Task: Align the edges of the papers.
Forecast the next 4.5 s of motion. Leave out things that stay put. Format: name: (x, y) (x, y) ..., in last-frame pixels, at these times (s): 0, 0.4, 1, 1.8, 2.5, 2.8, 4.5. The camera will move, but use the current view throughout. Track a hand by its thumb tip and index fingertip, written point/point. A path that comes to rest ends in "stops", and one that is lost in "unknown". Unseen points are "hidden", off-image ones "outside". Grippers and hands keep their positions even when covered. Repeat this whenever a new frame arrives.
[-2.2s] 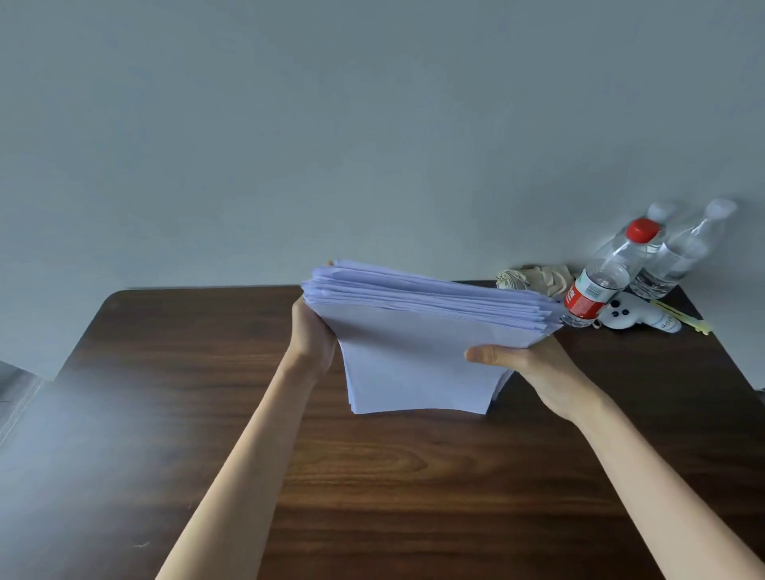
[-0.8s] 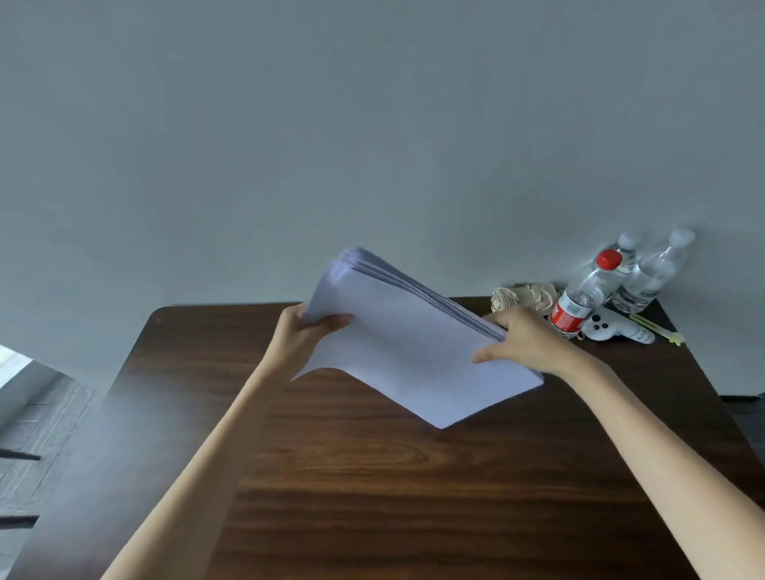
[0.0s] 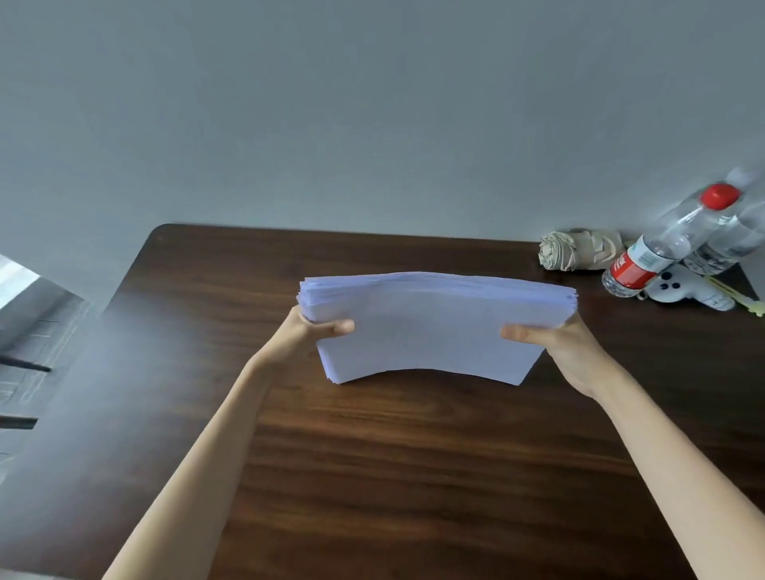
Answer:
stack of white papers: (433, 323) (435, 327) (425, 314) (340, 348) (324, 372) (324, 371) (329, 261)
left hand: (356, 324)/(359, 297) (321, 269)/(354, 290) (305, 270)/(339, 296) (175, 341)/(233, 333) (173, 351)/(215, 373) (137, 347)/(209, 350) (265, 320)/(262, 328)
right hand: (504, 335)/(504, 296) (512, 338)/(499, 297) (487, 330)/(492, 297) (397, 343)/(405, 330) (380, 377)/(383, 343) (383, 362)/(388, 337) (398, 269)/(391, 224)

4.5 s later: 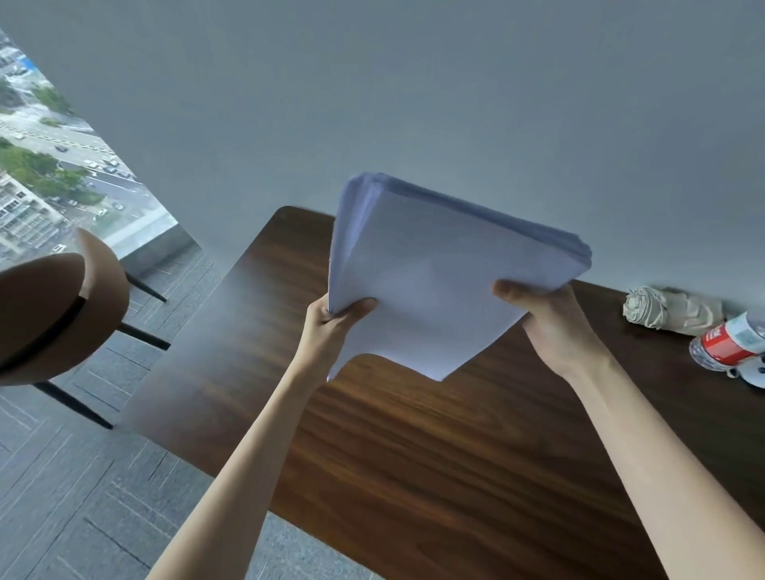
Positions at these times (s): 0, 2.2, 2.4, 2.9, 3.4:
stack of white papers: (436, 271) (419, 319) stops
left hand: (373, 305)/(369, 310) (324, 242)/(371, 269) (311, 242)/(354, 252) (350, 256)/(353, 253) (356, 271)/(366, 278)
right hand: (495, 291)/(496, 253) (457, 324)/(456, 291) (455, 323)/(460, 290) (455, 330)/(459, 295) (457, 322)/(460, 294)

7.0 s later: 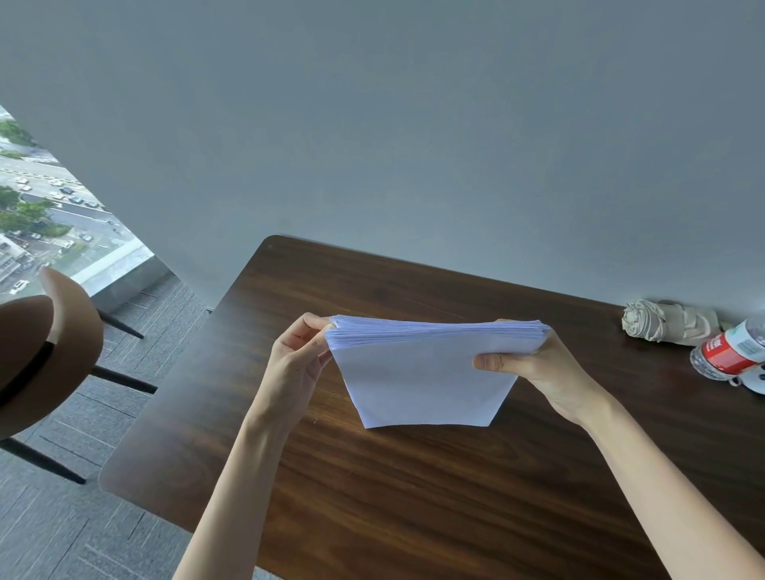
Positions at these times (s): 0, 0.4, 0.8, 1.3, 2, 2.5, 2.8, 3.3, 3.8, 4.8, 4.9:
stack of white papers: (430, 368) (429, 374) (413, 372) (306, 288) (320, 271) (309, 256) (308, 247) (297, 273) (306, 298) (303, 272) (311, 275)
left hand: (345, 324)/(341, 334) (382, 361)/(370, 318) (352, 338)/(350, 330) (268, 255)/(275, 245) (294, 283)/(301, 270) (271, 244)/(271, 233) (256, 229)/(259, 213) (266, 257)/(267, 256) (251, 285)/(268, 279) (244, 220)/(258, 228) (249, 223)/(260, 229)
right hand: (475, 364)/(467, 340) (469, 364)/(466, 333) (448, 336)/(454, 325) (343, 266)/(353, 287) (337, 288)/(345, 269) (334, 266)/(358, 285) (349, 251)/(345, 255) (347, 276)/(348, 275) (352, 311)/(362, 292) unknown

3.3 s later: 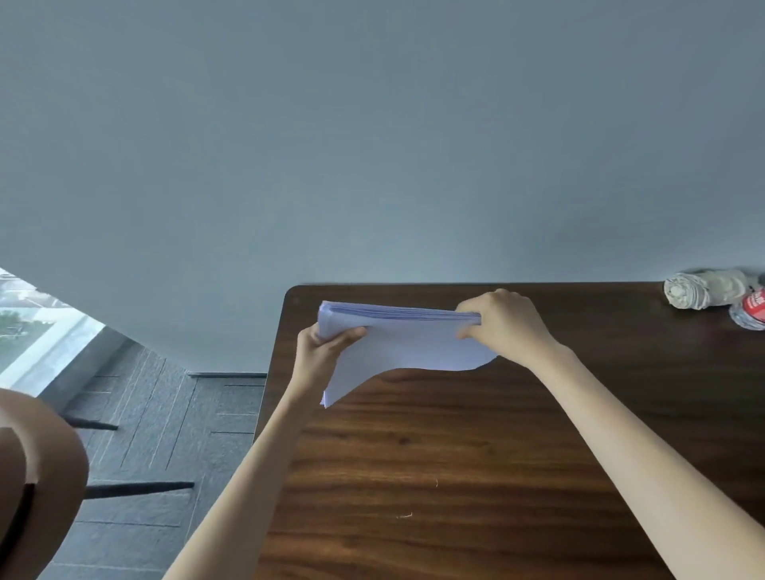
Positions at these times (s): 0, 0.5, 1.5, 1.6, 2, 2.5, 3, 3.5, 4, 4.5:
stack of white papers: (404, 341) (409, 363) (406, 337) (410, 337) (410, 339) (411, 339) (404, 339) (407, 340) (404, 327) (398, 323)
left hand: (366, 333)/(362, 331) (349, 367)/(354, 351) (326, 296)/(330, 298) (328, 297)/(332, 298) (325, 296)/(334, 312) (335, 335)/(341, 308) (349, 340)/(352, 323) (351, 344)/(355, 331) (348, 322)/(347, 310) (339, 309)/(330, 284)
right hand: (458, 331)/(460, 330) (465, 364)/(462, 339) unknown

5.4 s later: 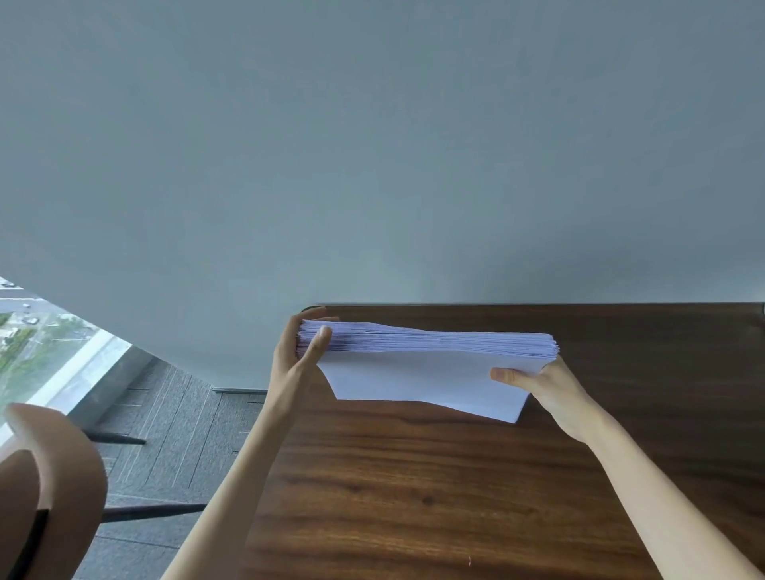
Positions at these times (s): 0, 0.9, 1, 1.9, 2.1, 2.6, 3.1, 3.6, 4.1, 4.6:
stack of white papers: (430, 368) (441, 340) (441, 333) (384, 365) (377, 365) stops
left hand: (331, 327)/(329, 311) (373, 364)/(369, 304) (382, 360)/(386, 301) (340, 376)/(348, 368) (329, 371)/(328, 354) (327, 356)/(320, 316) (312, 337)/(324, 328) (287, 301)/(306, 319) (289, 303)/(295, 326) (330, 360)/(309, 309)
right hand: (489, 375)/(489, 342) (480, 325)/(491, 324) (472, 318)/(518, 325) (446, 339)/(440, 317) (431, 346)/(425, 320) (413, 351)/(406, 316) (429, 296)/(441, 299) (446, 290)/(446, 310) (445, 294)/(447, 311) (429, 293)/(441, 306)

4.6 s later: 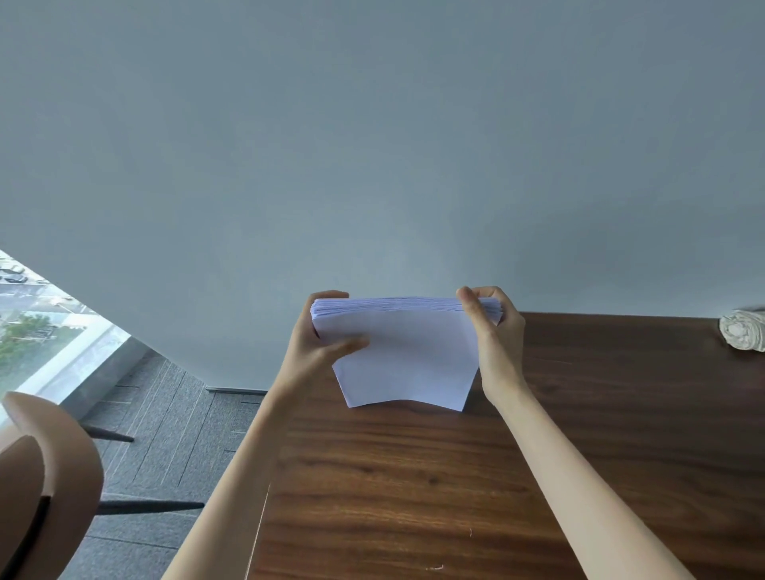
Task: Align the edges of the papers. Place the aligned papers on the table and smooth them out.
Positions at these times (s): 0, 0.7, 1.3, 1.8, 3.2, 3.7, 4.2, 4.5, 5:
stack of white papers: (406, 349) (406, 351) (387, 396) (376, 394) stops
left hand: (368, 344)/(347, 301) (367, 325)/(373, 310) (352, 325)/(352, 335) (345, 328)/(330, 329) (310, 446)/(303, 416) (311, 474)/(308, 421) (302, 463)/(318, 443) (310, 466)/(320, 438) (290, 479)/(303, 441)
right hand: (457, 290)/(463, 302) (441, 335)/(437, 312) (410, 338)/(414, 338) (418, 349)/(431, 344) (423, 460)/(440, 423) (415, 478)/(428, 426) (419, 467)/(424, 434) (420, 471)/(426, 438) (415, 493)/(439, 445)

